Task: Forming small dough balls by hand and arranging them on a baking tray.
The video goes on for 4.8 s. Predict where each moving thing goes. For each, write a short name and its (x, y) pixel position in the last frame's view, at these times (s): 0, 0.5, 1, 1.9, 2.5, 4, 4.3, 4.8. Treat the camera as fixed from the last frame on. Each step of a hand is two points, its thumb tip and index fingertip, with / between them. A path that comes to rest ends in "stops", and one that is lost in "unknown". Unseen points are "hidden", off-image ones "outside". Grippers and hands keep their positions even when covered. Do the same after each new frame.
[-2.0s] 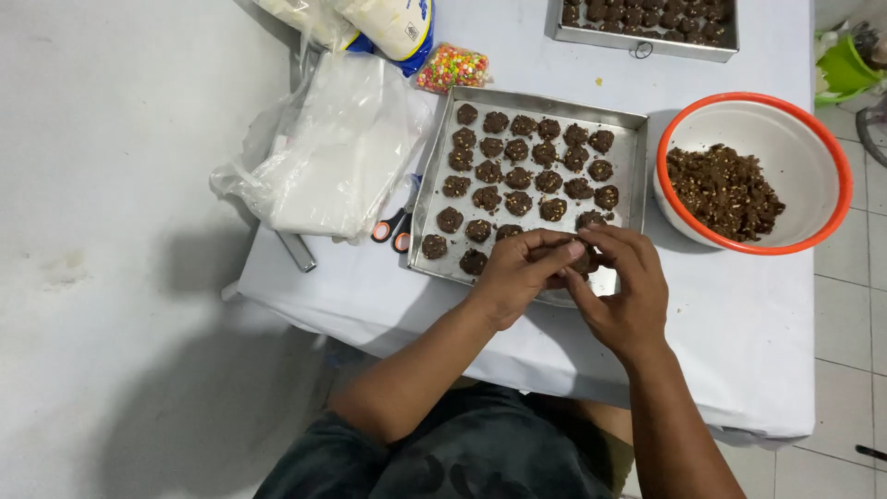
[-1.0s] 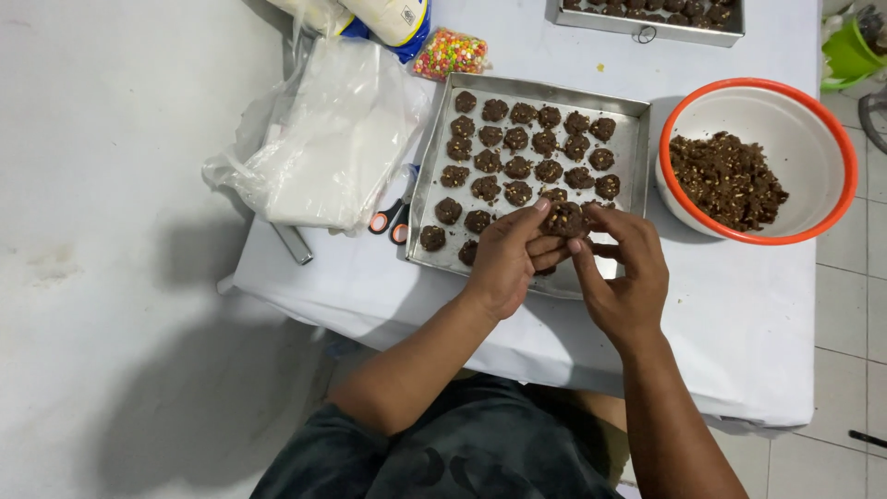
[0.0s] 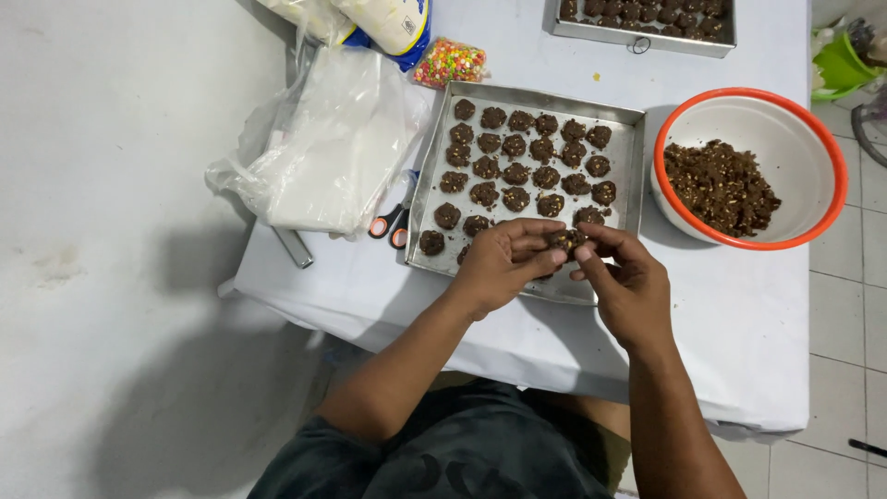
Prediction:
chocolate nut dough ball: (565, 241) (572, 237) (583, 242) (600, 260) (577, 271) (566, 272) stops
left hand: (565, 257)/(562, 228) (566, 249)/(569, 214) (576, 252)/(580, 224) (568, 269)/(570, 225) (482, 227)/(474, 198) (427, 222)/(419, 206) stops
right hand: (580, 252)/(583, 228) (600, 246)/(599, 226) (573, 266)/(597, 222) (585, 275)/(607, 235) (566, 286)/(583, 254) (615, 225)/(608, 208) (611, 225)/(609, 215) (608, 223)/(609, 220)

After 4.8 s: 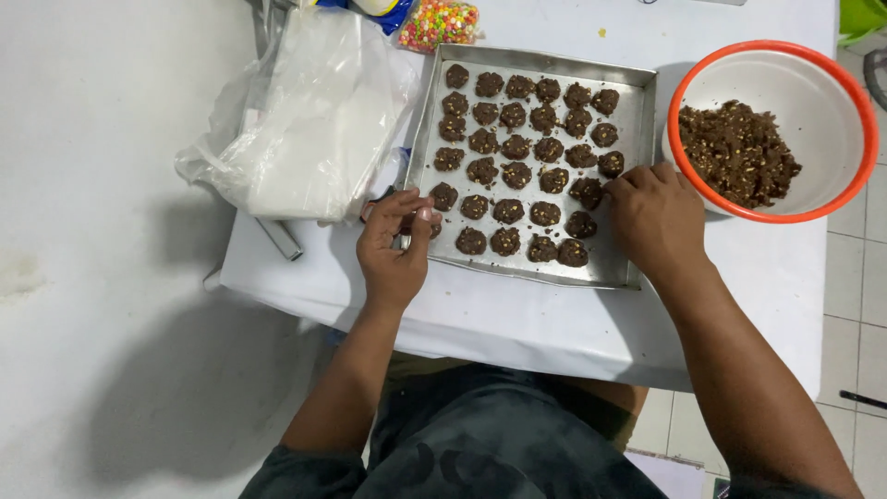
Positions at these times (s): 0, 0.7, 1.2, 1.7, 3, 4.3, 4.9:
right hand: (616, 197)/(617, 193) (589, 200)/(589, 192) (588, 204)/(591, 192) (576, 194)/(580, 180) (735, 134)/(725, 122) (783, 177)/(797, 181) (773, 202)/(802, 182)

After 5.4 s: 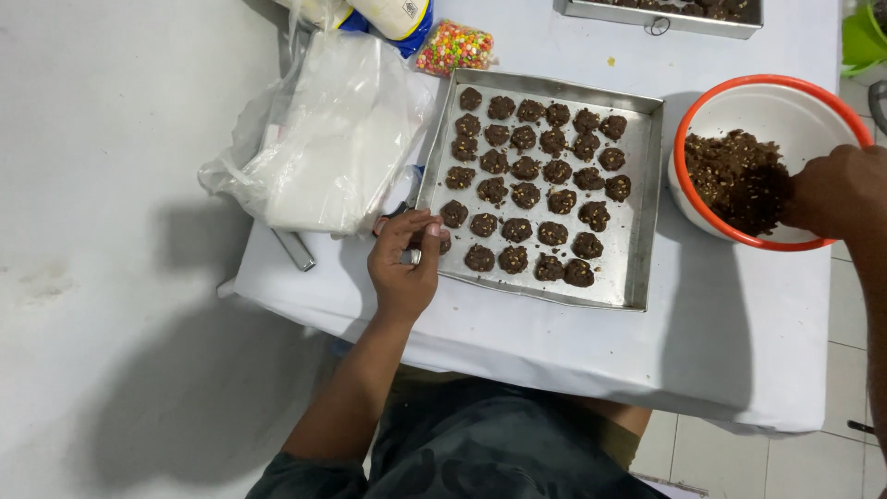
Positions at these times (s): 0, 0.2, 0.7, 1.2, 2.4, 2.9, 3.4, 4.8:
right hand: (780, 209)/(816, 211) (791, 199)/(806, 203) (783, 194)/(805, 209) (773, 217)/(808, 228) (773, 227)/(793, 234) unknown

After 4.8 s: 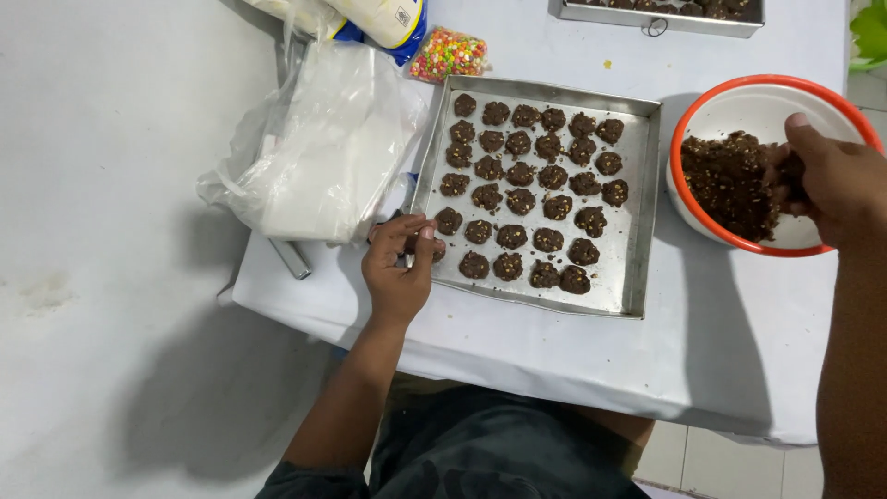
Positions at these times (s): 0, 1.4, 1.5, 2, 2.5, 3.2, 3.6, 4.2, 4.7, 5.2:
chocolate nut dough ball: (789, 177) hidden hidden hidden hidden hidden (758, 174) (750, 168) (762, 177) (744, 225)
left hand: (429, 233)/(424, 220) (493, 243)/(540, 250) (500, 241)/(536, 252) (499, 243)/(528, 258) (519, 245)/(550, 255) (817, 145)/(807, 136) (765, 183)/(786, 155) (764, 177)/(761, 168) (758, 189)/(772, 166) (615, 188)/(664, 194)
right hand: (797, 117)/(775, 165) (500, 310)/(507, 289) (504, 308)/(507, 287) (519, 320)/(502, 292) (541, 316)/(512, 285) (803, 171)/(792, 155) (785, 164)/(796, 151) (777, 172)/(779, 161) (784, 184)/(784, 176) (689, 244)/(673, 227)

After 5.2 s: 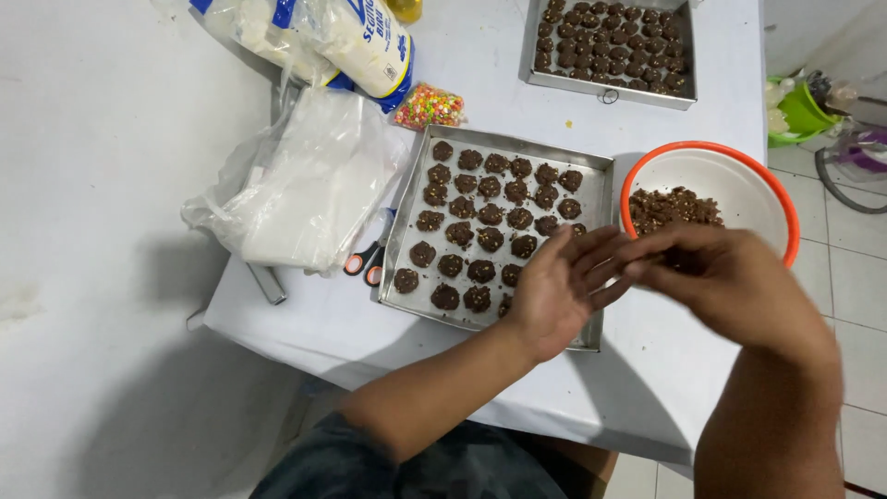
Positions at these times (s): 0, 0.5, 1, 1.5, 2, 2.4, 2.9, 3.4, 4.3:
chocolate nut dough ball: (679, 258) (594, 285) (527, 306) (470, 324) (492, 325) (511, 326) hidden hidden (480, 323)
left hand: (573, 224)/(616, 231) (484, 300)/(530, 305) (466, 294)/(495, 308) (464, 288)/(496, 303) (479, 287)/(530, 285) (474, 290)/(527, 277) (446, 285)/(517, 277) (436, 278)/(501, 263) (429, 263)/(494, 247)
right hand: (635, 274)/(622, 258) (480, 365)/(475, 352) (484, 365)/(454, 330) (489, 353)/(465, 334) (496, 342)/(482, 321) (515, 342)/(512, 315) (492, 364)/(468, 348) (471, 380)/(474, 335) (478, 382)/(475, 339)

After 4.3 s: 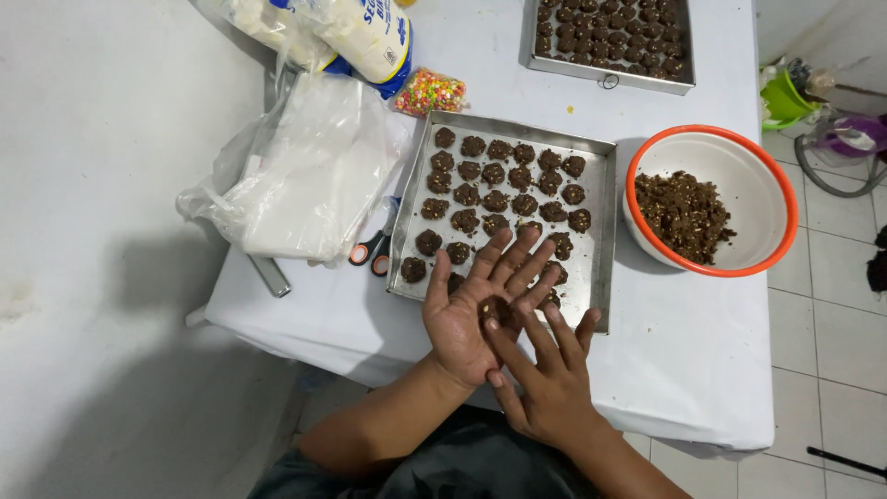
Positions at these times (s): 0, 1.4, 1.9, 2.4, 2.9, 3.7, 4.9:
chocolate nut dough ball: (495, 310) (465, 314) (449, 345) (466, 358) (472, 360) (465, 302) (508, 288)
left hand: (441, 252)/(509, 234) (428, 269)/(492, 262) (425, 300)/(484, 300) (445, 306)/(503, 313) (449, 306)/(505, 313) (399, 254)/(465, 243) (436, 239)/(505, 220)
right hand: (494, 370)/(489, 327) (709, 225)/(702, 205) (673, 217)/(676, 206) (691, 227)/(681, 218) (691, 214)/(701, 203) (644, 244)/(645, 229) (504, 310)/(509, 298)

